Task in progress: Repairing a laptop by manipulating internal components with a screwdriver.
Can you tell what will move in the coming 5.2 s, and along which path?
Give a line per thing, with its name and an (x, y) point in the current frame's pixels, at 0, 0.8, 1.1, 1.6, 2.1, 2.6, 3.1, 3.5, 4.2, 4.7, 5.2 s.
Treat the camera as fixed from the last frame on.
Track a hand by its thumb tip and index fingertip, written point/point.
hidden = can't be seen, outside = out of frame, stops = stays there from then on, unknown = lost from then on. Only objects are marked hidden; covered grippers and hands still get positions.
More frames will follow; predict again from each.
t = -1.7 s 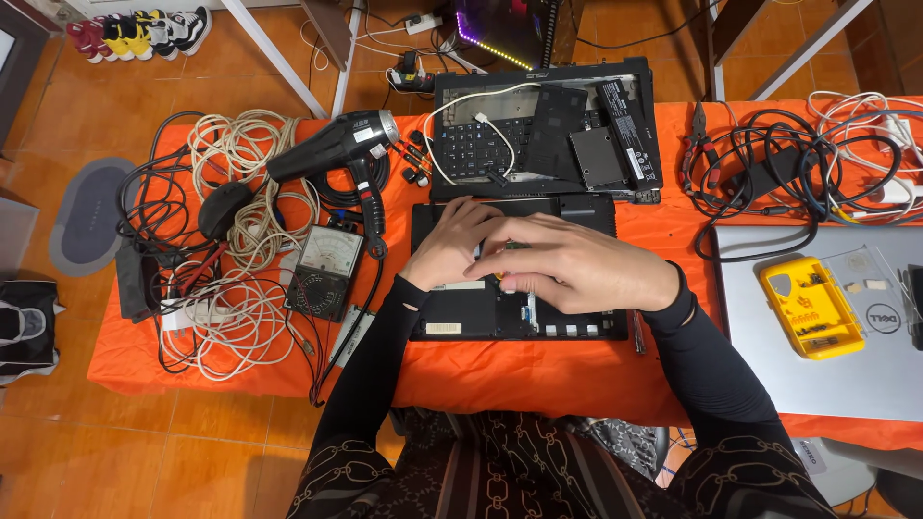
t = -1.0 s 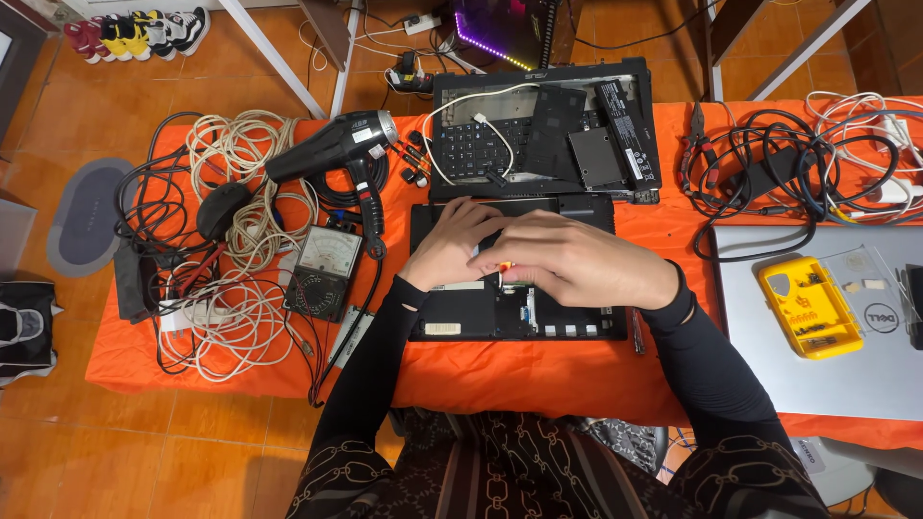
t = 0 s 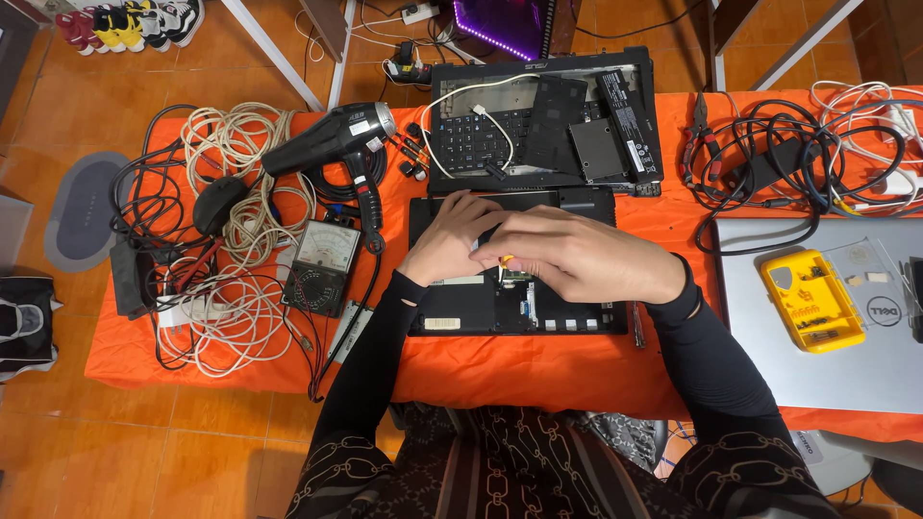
right hand: (506, 275)/(477, 263) (507, 279)/(478, 269) (505, 293)/(479, 280) (505, 296)/(479, 280) (511, 289)/(479, 279) (512, 284)/(481, 269) (509, 276)/(477, 261) (501, 266)/(474, 246) (500, 273)/(475, 260) stops

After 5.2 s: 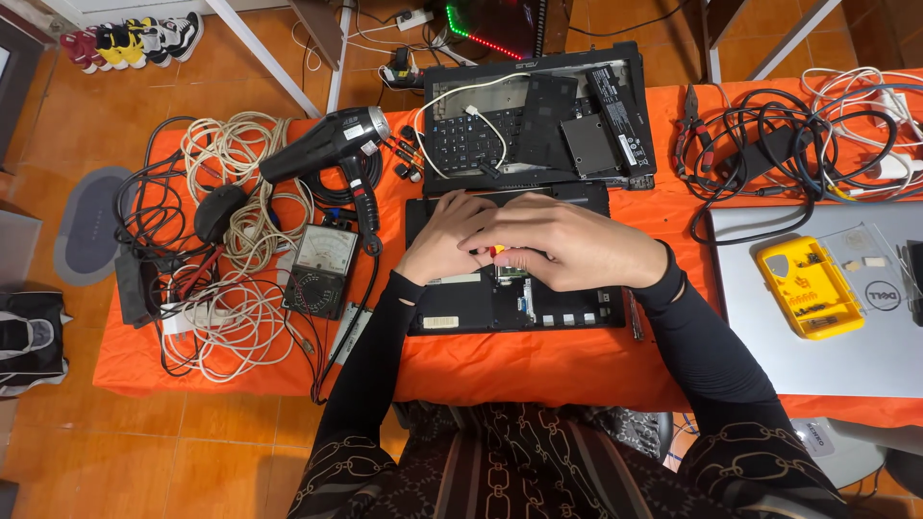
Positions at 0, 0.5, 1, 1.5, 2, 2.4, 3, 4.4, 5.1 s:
red and yellow screwdriver: (496, 251) (496, 254) (495, 254) (494, 257) (492, 264) (495, 262) (493, 267) (489, 266) (484, 274)
right hand: (496, 272)/(465, 252) (496, 272)/(467, 254) (497, 275)/(467, 262) (493, 280)/(468, 265) (493, 283)/(470, 270) (494, 283)/(467, 268) (495, 286)/(467, 271) (490, 280)/(463, 267) (493, 289)/(471, 280)

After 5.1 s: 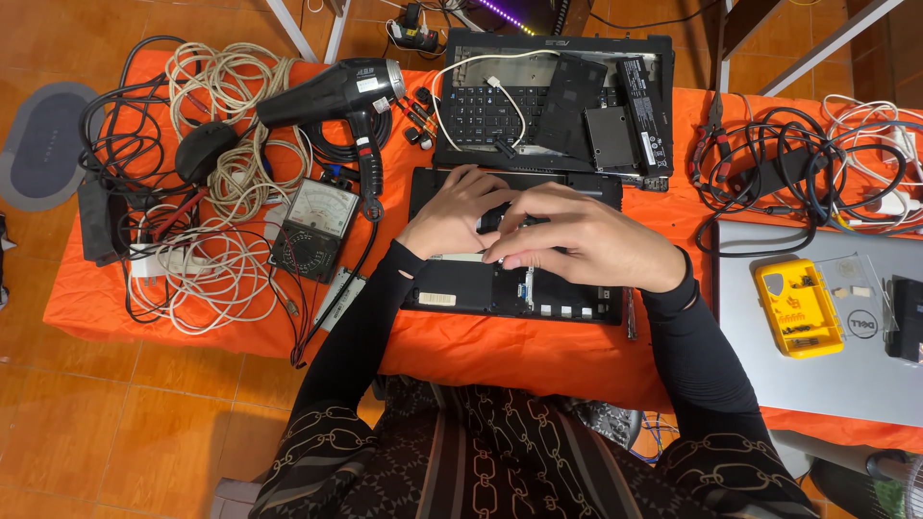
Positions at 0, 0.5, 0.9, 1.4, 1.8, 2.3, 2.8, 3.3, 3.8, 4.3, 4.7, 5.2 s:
red and yellow screwdriver: (508, 257) (510, 252) (515, 248) (512, 253) (515, 248) (503, 243) (512, 243) (523, 235) (538, 230) (538, 224) (522, 232) (500, 243)
right hand: (514, 273)/(494, 261) (512, 265)/(490, 250) (511, 269)/(492, 251) (514, 271)/(487, 251) (511, 270)/(484, 245) (505, 261)/(479, 237) (505, 254)/(499, 231) (516, 244)/(516, 219) (527, 237)/(531, 211) (532, 231)/(537, 204) (494, 255)/(475, 236) (505, 262)/(483, 238)

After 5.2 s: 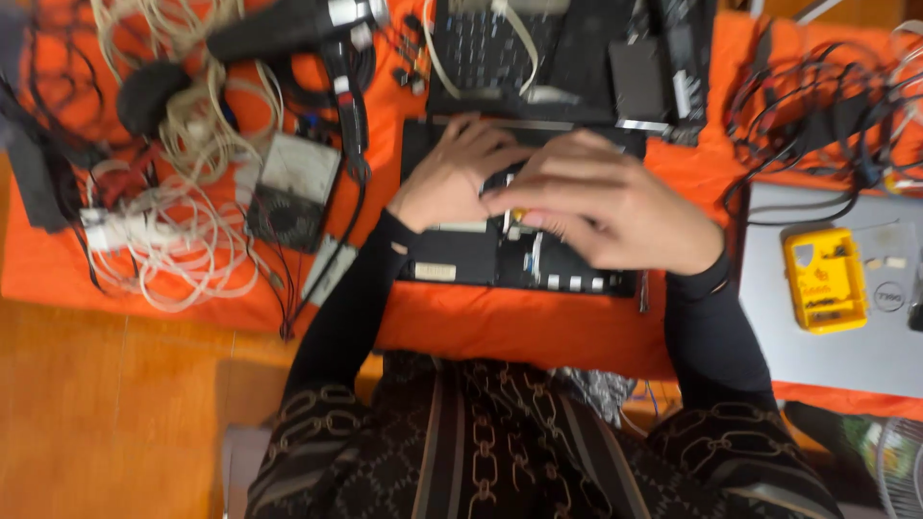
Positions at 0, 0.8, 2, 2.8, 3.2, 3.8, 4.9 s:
red and yellow screwdriver: (518, 216) (529, 199) (710, 119) outside outside outside outside
left hand: (517, 199)/(527, 154) (515, 201)/(537, 153) (529, 177)/(541, 129) (547, 159)/(557, 115) (549, 157)/(556, 113) (549, 160)/(556, 116) (552, 163)/(562, 120)
right hand: (523, 238)/(498, 211) (529, 208)/(508, 190) (842, 132)/(844, 108) outside outside outside outside

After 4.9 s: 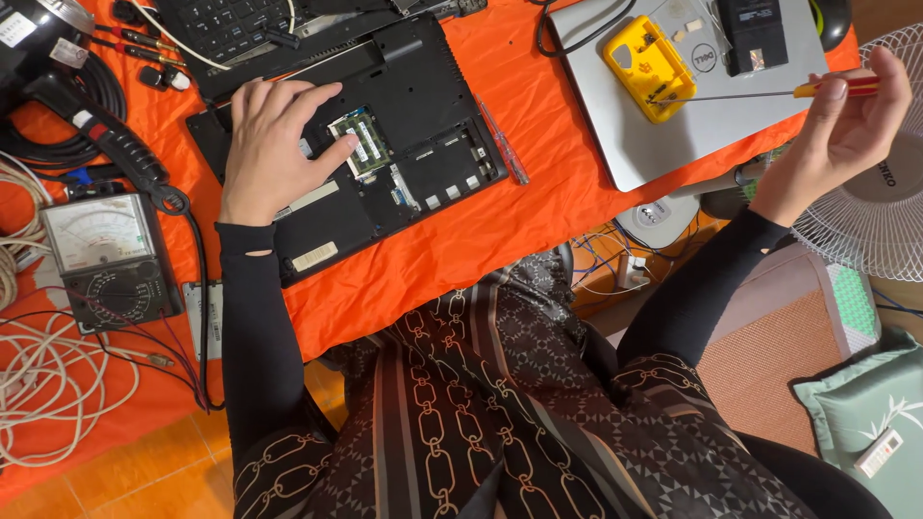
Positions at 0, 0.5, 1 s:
red and yellow screwdriver: (790, 92) (745, 100) hidden
right hand: (839, 76)/(881, 52) (814, 129)/(804, 121) unknown

